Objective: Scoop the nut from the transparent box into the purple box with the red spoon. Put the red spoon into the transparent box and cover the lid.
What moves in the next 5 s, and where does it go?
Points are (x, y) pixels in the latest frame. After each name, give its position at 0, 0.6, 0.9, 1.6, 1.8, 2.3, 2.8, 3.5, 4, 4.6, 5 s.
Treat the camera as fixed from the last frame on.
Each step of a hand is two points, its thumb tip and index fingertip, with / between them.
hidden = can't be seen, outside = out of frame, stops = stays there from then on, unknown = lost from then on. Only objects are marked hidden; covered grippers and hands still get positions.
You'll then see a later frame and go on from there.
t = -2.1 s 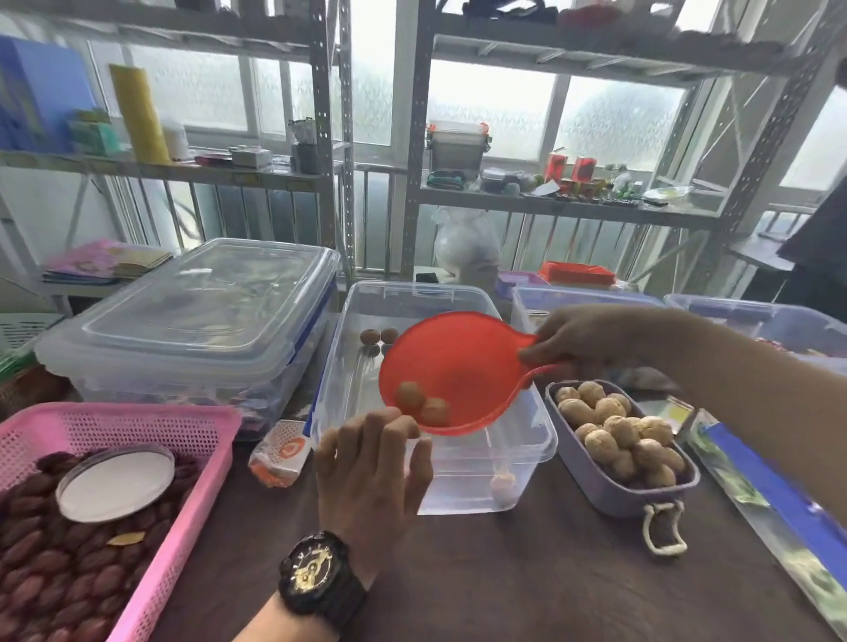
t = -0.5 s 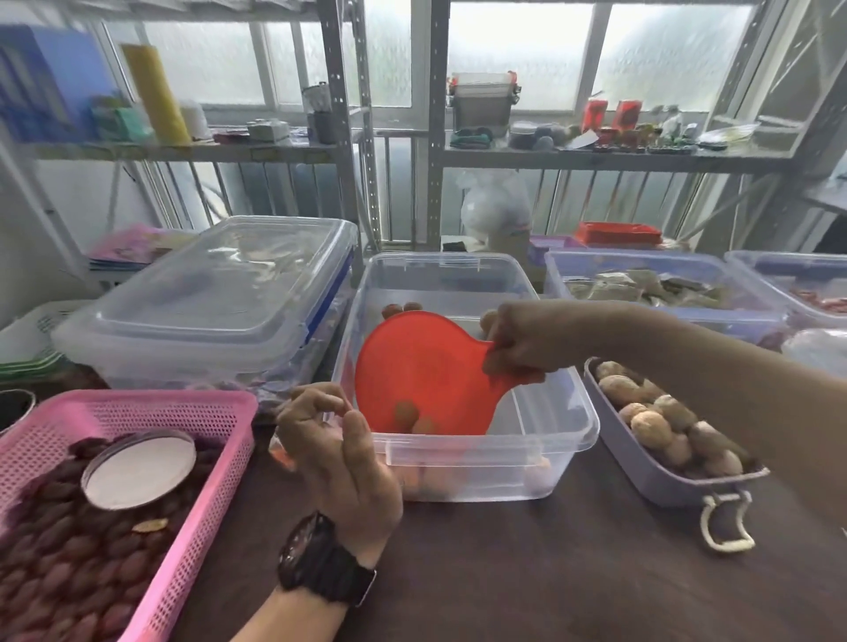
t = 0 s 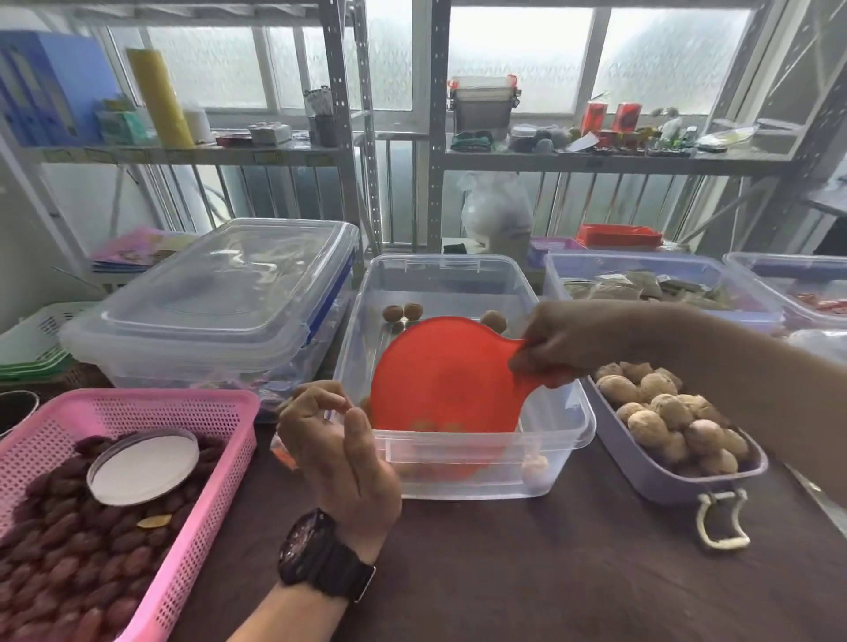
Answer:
red plastic spoon: (447, 387) (670, 296) (735, 320) (743, 304) (739, 298) (740, 298) (751, 297) (757, 277) (608, 229) (577, 251) (448, 330)
scoopful of brown nuts: (434, 430) (599, 317) (663, 336) (676, 351) (655, 378) (655, 378) (655, 378) (655, 378) (655, 378) (655, 378) hidden
left hand: (346, 405)/(346, 400) (568, 477)/(562, 437) (713, 448)/(702, 379) (664, 366)/(634, 327) (661, 368)/(636, 330) (658, 366)/(632, 328) (654, 366)/(630, 331) (680, 398)/(665, 339) (378, 310)/(379, 287) (267, 372)/(260, 323) (257, 378)/(241, 330)
right hand: (511, 365)/(545, 380) (750, 307)/(748, 347) (811, 332)/(821, 367) (836, 308)/outside (841, 302)/(830, 329) (831, 303)/(815, 328) (835, 305)/(842, 344) outside/(838, 328) (662, 267)/(633, 300) (621, 273)/(599, 302) (474, 355)/(464, 361)

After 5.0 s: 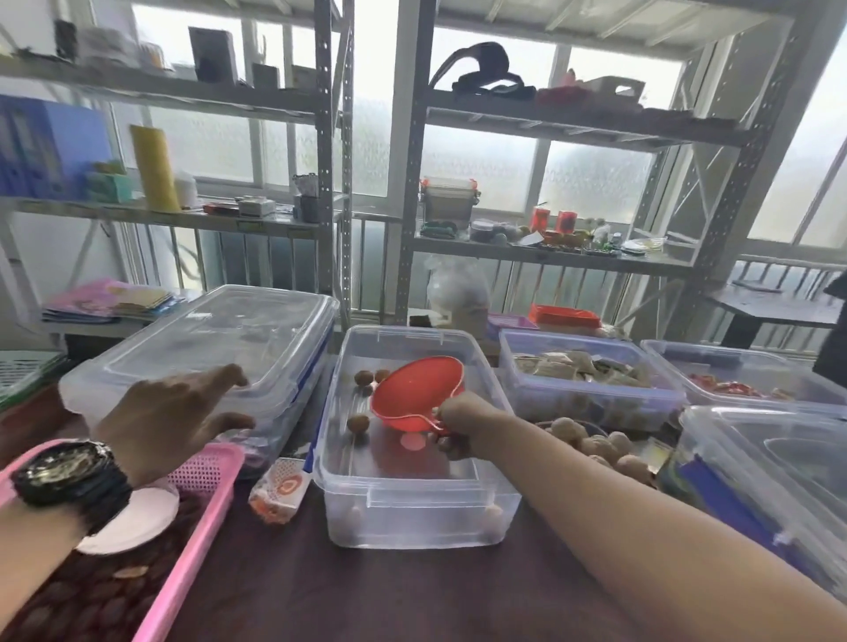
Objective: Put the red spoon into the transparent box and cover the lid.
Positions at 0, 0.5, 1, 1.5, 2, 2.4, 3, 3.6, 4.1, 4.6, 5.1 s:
transparent box lid: (216, 339) (216, 339) (217, 315) (310, 274) (424, 387) (412, 395) (412, 409) stops
left hand: (248, 431)/(239, 387) (253, 423)/(240, 381) (261, 346)/(260, 312) (224, 269)/(220, 282) (384, 381)/(369, 389) (354, 387)/(344, 362) (354, 398)/(344, 377) (356, 392)/(333, 375) (356, 391)/(333, 376) (360, 391)/(337, 379) (357, 391)/(325, 398)
right hand: (441, 417)/(433, 421) (447, 400)/(456, 398) (295, 291)/(276, 330) (398, 303)/(377, 307) (517, 420)/(517, 430) (496, 417)/(495, 411) (497, 428)/(516, 395) (473, 393)/(488, 423) (481, 392)/(510, 389) (486, 393)/(503, 409) (495, 390)/(505, 399)

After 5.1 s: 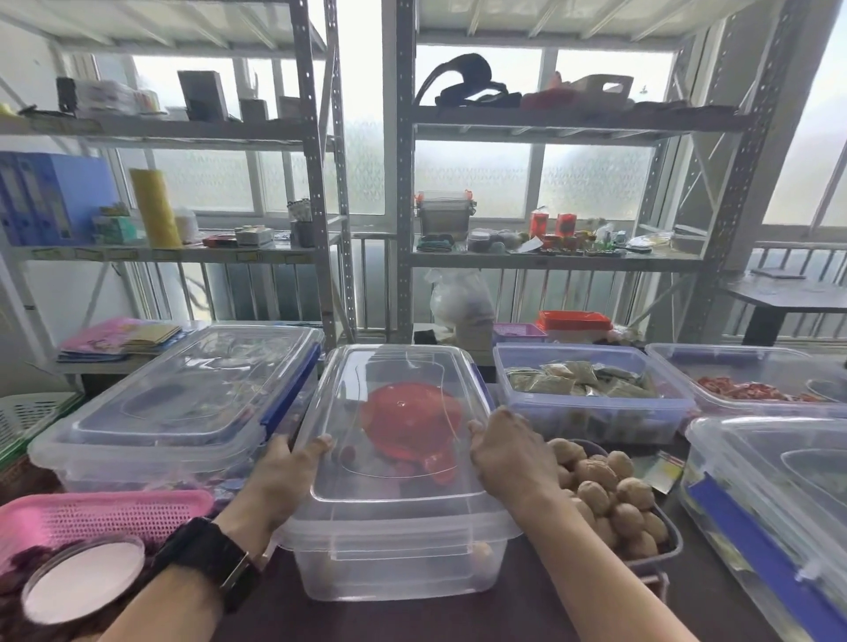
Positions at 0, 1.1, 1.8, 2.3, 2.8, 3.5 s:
left hand: (328, 426)/(301, 433) (334, 426)/(333, 444) (613, 557)/(555, 521) (557, 543)/(629, 555) (552, 567)/(635, 579) (538, 566)/(589, 545)
right hand: (475, 415)/(489, 423) (476, 417)/(492, 431) (735, 516)/(674, 501) (706, 555)/(632, 533) (720, 585)/(641, 560) (740, 594)/(668, 552)

